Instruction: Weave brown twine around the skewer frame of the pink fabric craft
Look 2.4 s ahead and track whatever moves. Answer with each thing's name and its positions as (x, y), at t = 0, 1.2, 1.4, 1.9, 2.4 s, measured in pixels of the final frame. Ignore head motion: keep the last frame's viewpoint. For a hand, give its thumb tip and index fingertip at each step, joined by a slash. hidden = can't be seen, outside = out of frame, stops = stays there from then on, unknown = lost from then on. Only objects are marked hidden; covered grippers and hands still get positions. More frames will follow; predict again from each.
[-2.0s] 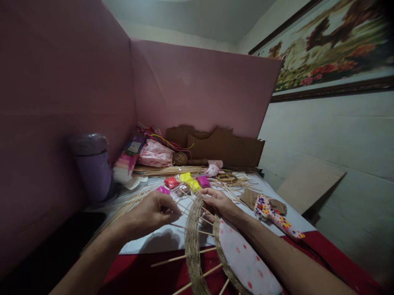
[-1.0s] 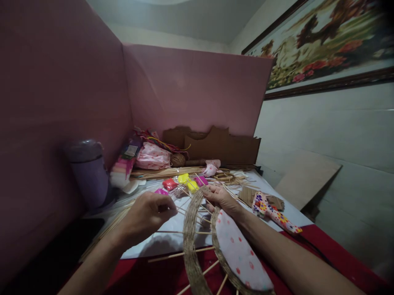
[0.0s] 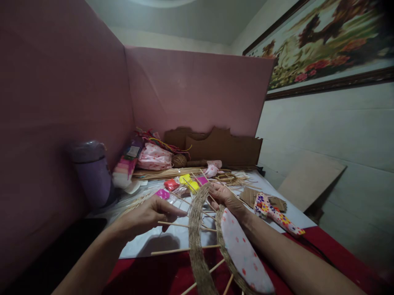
fan-shaped skewer frame with pink fabric: (218, 239) (222, 234) (222, 235) (230, 225) (247, 216)
loose strand of brown twine: (187, 214) (182, 211) (182, 211) (184, 209) (196, 207)
left hand: (175, 223)/(187, 216) (177, 224)/(179, 220) (176, 222)/(178, 227) (178, 217)/(178, 222) (190, 197)/(189, 206)
right hand: (209, 188)/(205, 191) (213, 183)/(211, 185) (213, 183)/(210, 185) (223, 174)/(221, 172) (243, 162)/(246, 166)

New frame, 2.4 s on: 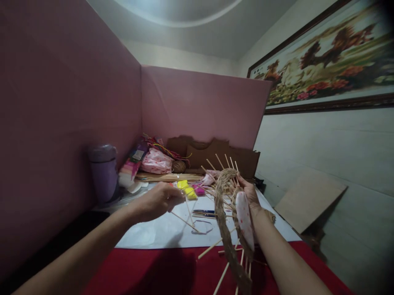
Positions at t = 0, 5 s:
loose strand of brown twine: (188, 209) (172, 219)
left hand: (183, 199)/(182, 207) (187, 157)/(188, 159)

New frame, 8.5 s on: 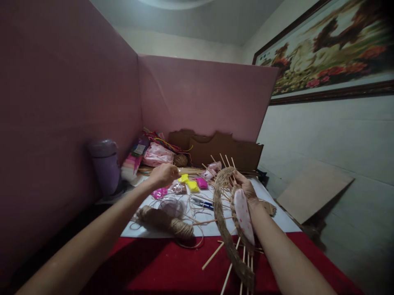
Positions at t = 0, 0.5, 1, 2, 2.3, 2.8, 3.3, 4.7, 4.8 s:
fan-shaped skewer frame with pink fabric: (234, 220) (235, 219) (234, 215) (212, 237) stops
spool of brown twine: (165, 222) (162, 175) (198, 157) (196, 166) stops
loose strand of brown twine: (179, 211) (174, 217) (172, 217) (179, 216) (179, 215) (180, 216) (179, 214) (185, 205) (185, 205)
left hand: (178, 178)/(176, 180) (147, 188)/(156, 177) (190, 153)/(188, 152) (192, 196)/(194, 192) (190, 198)/(194, 194) (190, 198)/(194, 195) (187, 195)/(186, 198) (183, 200)/(186, 204) (183, 201)/(186, 204)
right hand: (233, 172)/(230, 171) (234, 171)/(232, 168) (232, 170)/(231, 171) (203, 190)/(199, 190) (202, 191)/(194, 189) (201, 190)/(195, 186) (203, 191)/(198, 187) (203, 189)/(198, 183) (202, 189)/(197, 182)

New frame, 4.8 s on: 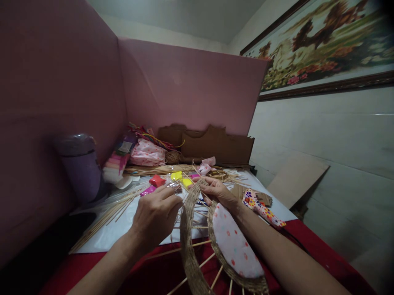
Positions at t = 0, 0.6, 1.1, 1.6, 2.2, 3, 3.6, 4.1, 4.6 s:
fan-shaped skewer frame with pink fabric: (212, 237) (211, 238) (213, 235) (216, 233) (218, 232) (222, 230) (221, 230) (219, 229) (220, 227)
loose strand of brown twine: (182, 206) (183, 206) (182, 204) (171, 221) (173, 220) (177, 220) (176, 212) (183, 218) (181, 217)
left hand: (180, 201)/(183, 204) (180, 203)/(182, 209) (177, 201)/(180, 206) (179, 207)/(185, 207) (181, 218)/(189, 209) (182, 218)/(191, 209) (177, 209)/(178, 215) (181, 221)/(185, 222) (180, 215)/(185, 214)
right hand: (200, 186)/(194, 179) (200, 186)/(193, 178) (204, 183)/(198, 176) (207, 181)/(202, 174) (208, 181)/(203, 174) (212, 176)/(208, 170) (211, 179)/(206, 172) (210, 179)/(206, 173) (214, 175)/(211, 169)

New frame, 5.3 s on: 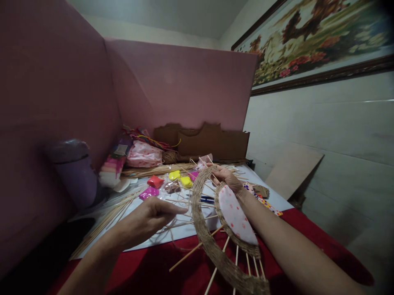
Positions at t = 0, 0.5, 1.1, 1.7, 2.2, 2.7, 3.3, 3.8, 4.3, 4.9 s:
loose strand of brown twine: (179, 218) (180, 219) (179, 217) (181, 216) (183, 215) (184, 216) (186, 215) stops
left hand: (179, 217)/(188, 214) (178, 221)/(191, 219) (177, 219)/(189, 213) (183, 215)/(183, 227) (182, 204)/(185, 206) (188, 206)/(191, 204) (188, 207)/(195, 208) (186, 210)/(193, 209) (190, 209)/(195, 210) (190, 206)/(191, 209)
right hand: (211, 171)/(208, 165) (210, 171)/(208, 166) (212, 170)/(208, 165) (212, 170)/(209, 165) (213, 170)/(209, 164) (207, 176)/(203, 170) (206, 176)/(202, 170) (206, 176)/(201, 170) (206, 178)/(202, 170) (208, 175)/(203, 169)

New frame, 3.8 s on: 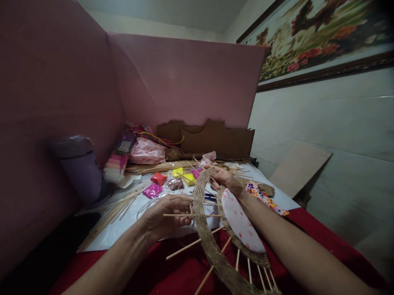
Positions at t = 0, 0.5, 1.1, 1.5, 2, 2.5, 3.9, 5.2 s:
fan-shaped skewer frame with pink fabric: (223, 225) (224, 225) (224, 224) (225, 219) (224, 219) (224, 221) (224, 214) (222, 216)
loose strand of brown twine: (191, 213) (192, 213) (191, 210) (192, 204) (192, 206) (192, 209) stops
left hand: (190, 207)/(197, 206) (195, 206)/(200, 207) (194, 203)/(196, 207) (193, 205)/(190, 200) (197, 209)/(192, 209) (198, 208)/(192, 211) (194, 214)/(198, 216) (186, 217)/(195, 214)
right hand: (210, 173)/(205, 167) (211, 175)/(206, 168) (212, 172)/(207, 166) (216, 168)/(212, 163) (215, 169)/(211, 163) (215, 169)/(212, 163) (221, 163)/(220, 159) (219, 166)/(217, 161)

